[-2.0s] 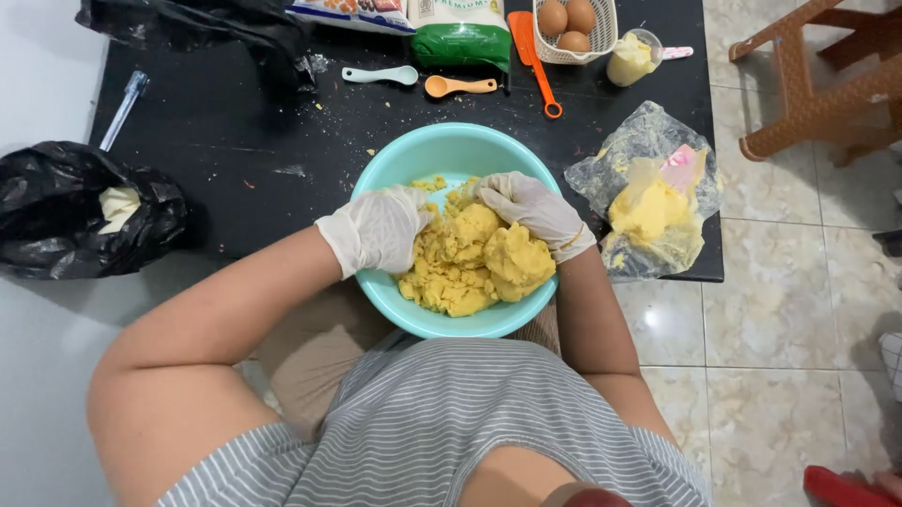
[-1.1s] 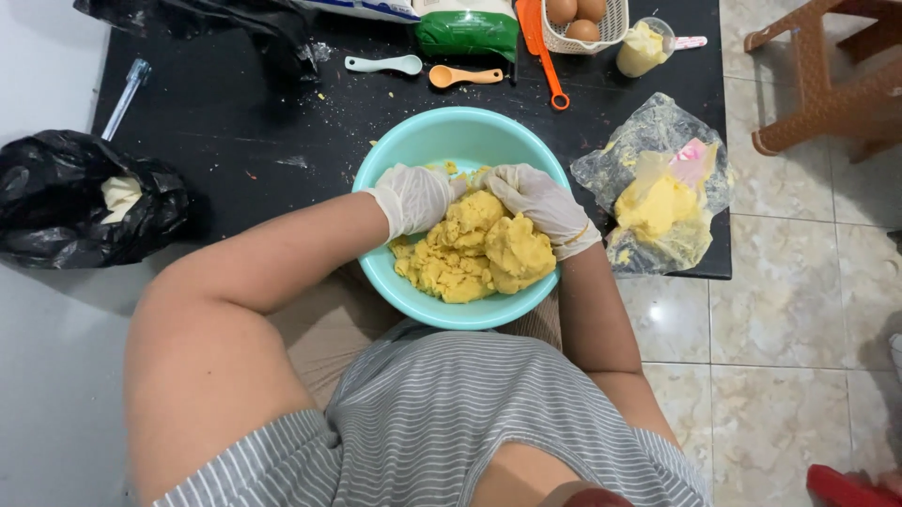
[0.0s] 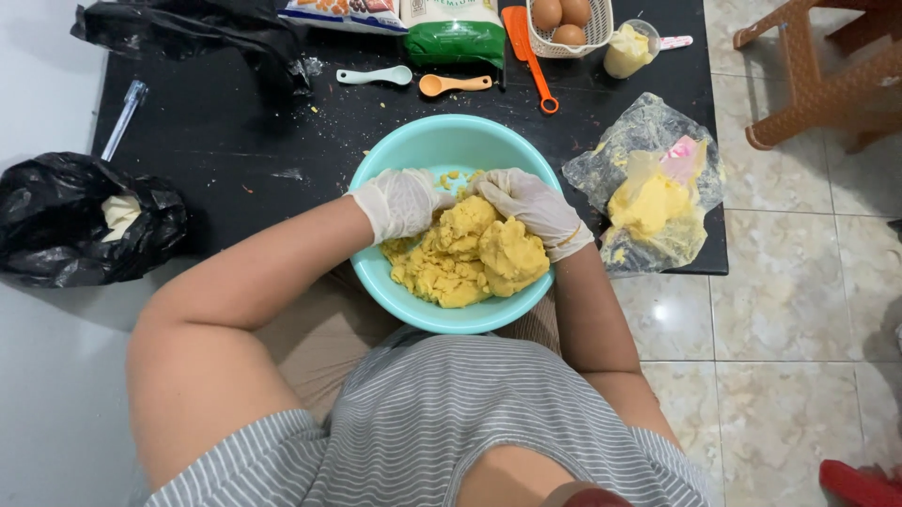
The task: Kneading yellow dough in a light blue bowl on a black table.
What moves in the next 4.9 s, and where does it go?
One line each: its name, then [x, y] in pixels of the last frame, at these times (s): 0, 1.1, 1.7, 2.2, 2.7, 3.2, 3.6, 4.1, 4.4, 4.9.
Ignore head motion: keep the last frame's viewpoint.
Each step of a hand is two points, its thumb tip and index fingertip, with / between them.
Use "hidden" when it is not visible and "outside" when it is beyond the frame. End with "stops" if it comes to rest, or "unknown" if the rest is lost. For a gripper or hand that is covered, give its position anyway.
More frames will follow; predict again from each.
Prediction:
left hand: [452, 216]/[444, 193] [445, 232]/[427, 226] [429, 238]/[445, 210] [398, 270]/[447, 192] [436, 226]/[449, 188] [425, 216]/[447, 193] [442, 205]/[459, 172] [406, 244]/[441, 168] [414, 222]/[441, 177] [424, 199]/[437, 186]

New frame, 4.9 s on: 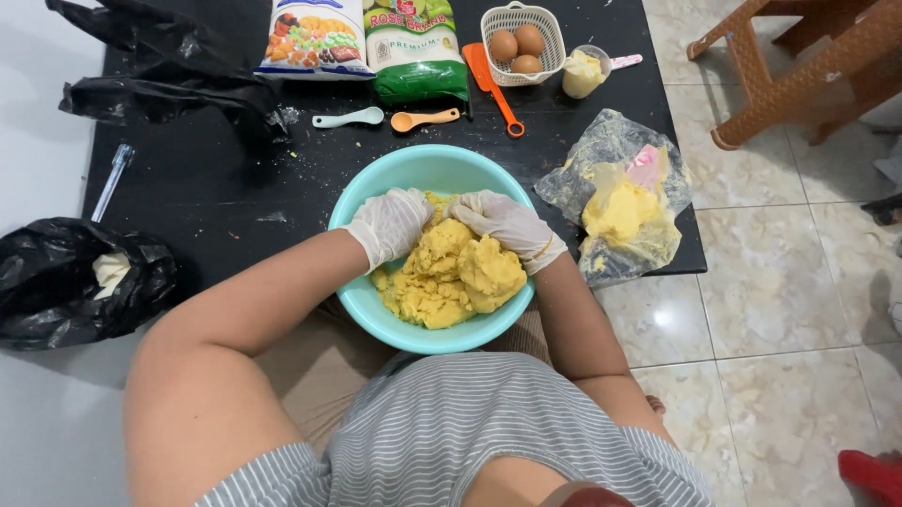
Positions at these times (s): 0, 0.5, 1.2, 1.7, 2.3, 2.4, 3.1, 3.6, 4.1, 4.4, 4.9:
left hand: [407, 231]/[418, 218] [412, 251]/[398, 231] [388, 262]/[435, 221] [407, 248]/[439, 218] [400, 264]/[414, 240] [395, 271]/[399, 250] [428, 229]/[436, 202] [391, 301]/[415, 248] [384, 302]/[415, 247] [382, 292]/[414, 247] [388, 252]/[408, 240]

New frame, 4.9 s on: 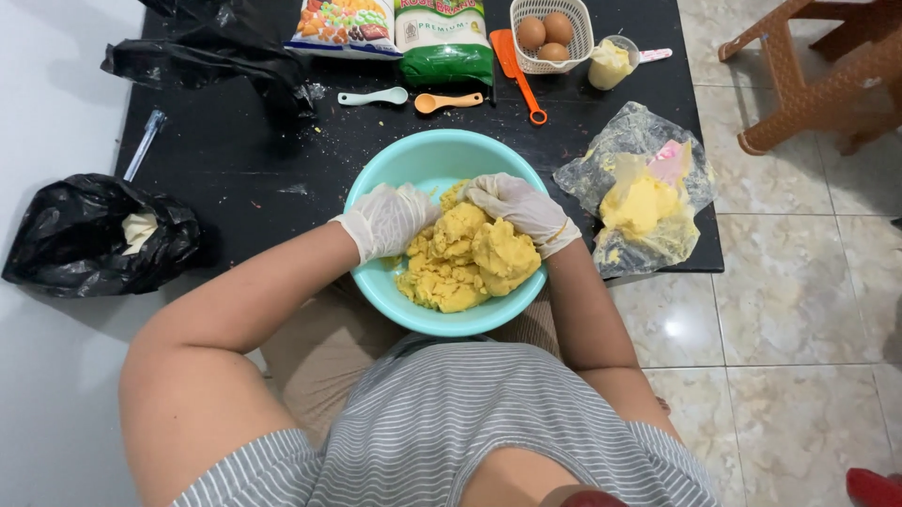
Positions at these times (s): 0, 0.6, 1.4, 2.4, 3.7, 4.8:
left hand: [400, 231]/[421, 221] [384, 252]/[454, 208] [399, 215]/[444, 198] [431, 241]/[416, 228] [435, 211]/[436, 195] [432, 226]/[414, 220]

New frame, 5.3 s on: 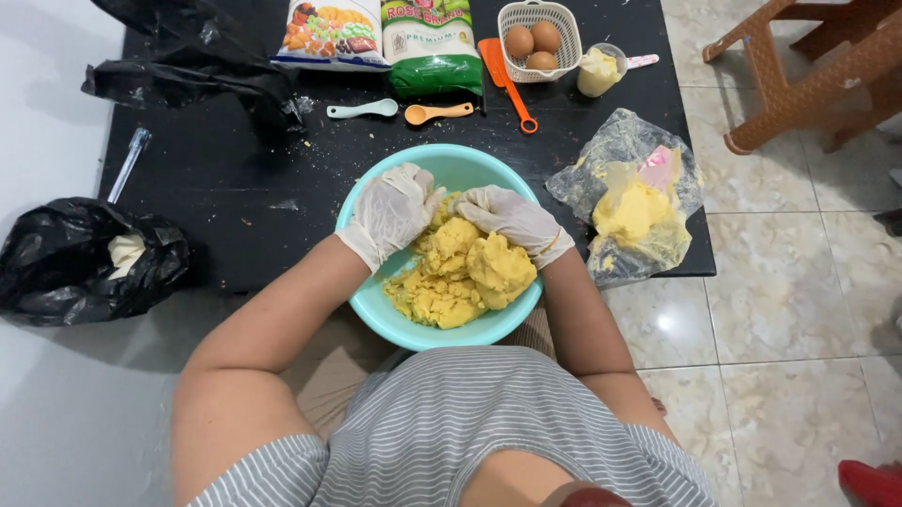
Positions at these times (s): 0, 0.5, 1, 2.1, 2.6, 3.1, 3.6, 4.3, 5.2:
left hand: [446, 192]/[421, 194] [408, 272]/[426, 214] [405, 272]/[435, 227] [440, 235]/[438, 197] [434, 235]/[437, 200] [433, 237]/[436, 202] [431, 236]/[437, 202] [449, 221]/[422, 221] [398, 255]/[416, 239]

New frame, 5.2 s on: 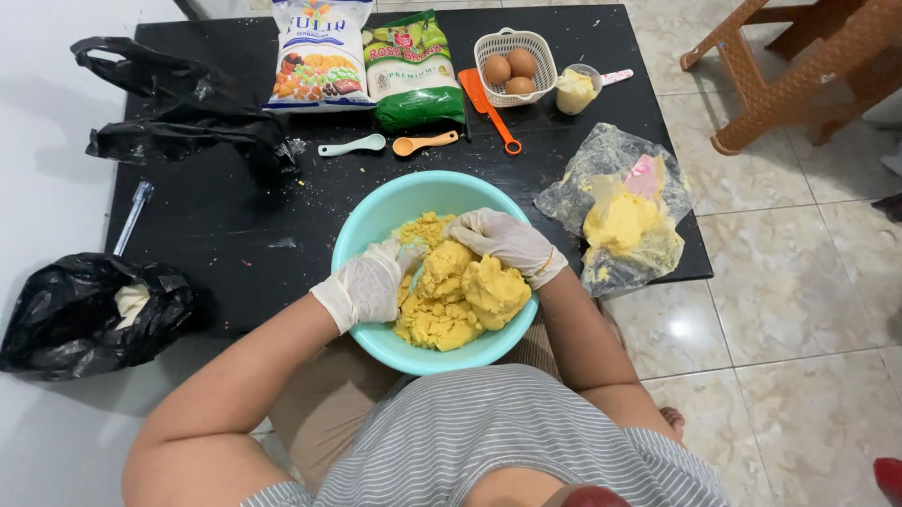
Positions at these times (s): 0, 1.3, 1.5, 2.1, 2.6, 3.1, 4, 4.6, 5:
left hand: [395, 285]/[412, 269] [411, 272]/[432, 233] [416, 261]/[430, 224] [439, 274]/[457, 223] [438, 266]/[437, 238] [420, 272]/[444, 234] [404, 285]/[427, 244] [427, 260]/[447, 222] [403, 285]/[413, 251]
right hand: [457, 232]/[452, 238] [458, 231]/[459, 248] [457, 232]/[458, 249] [455, 226]/[454, 242] [457, 226]/[463, 243] [462, 230]/[466, 243] [458, 228]/[469, 245] [459, 231]/[469, 245] [459, 227]/[461, 241]

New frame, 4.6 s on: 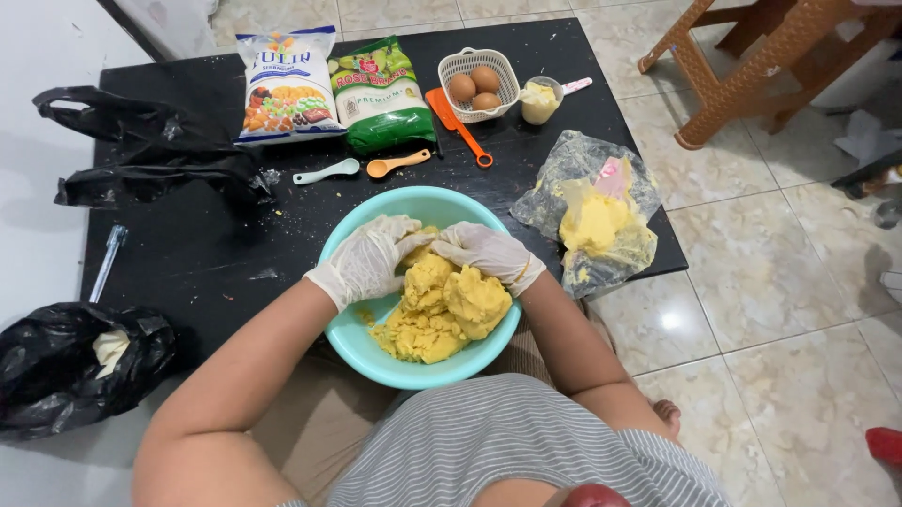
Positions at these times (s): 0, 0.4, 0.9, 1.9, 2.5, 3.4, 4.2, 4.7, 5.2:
left hand: [408, 279]/[425, 240] [387, 306]/[395, 271] [385, 293]/[403, 258] [399, 286]/[381, 273] [393, 298]/[402, 271] [400, 280]/[388, 265] [395, 283]/[414, 244] [426, 266]/[426, 235] [397, 292]/[419, 228]

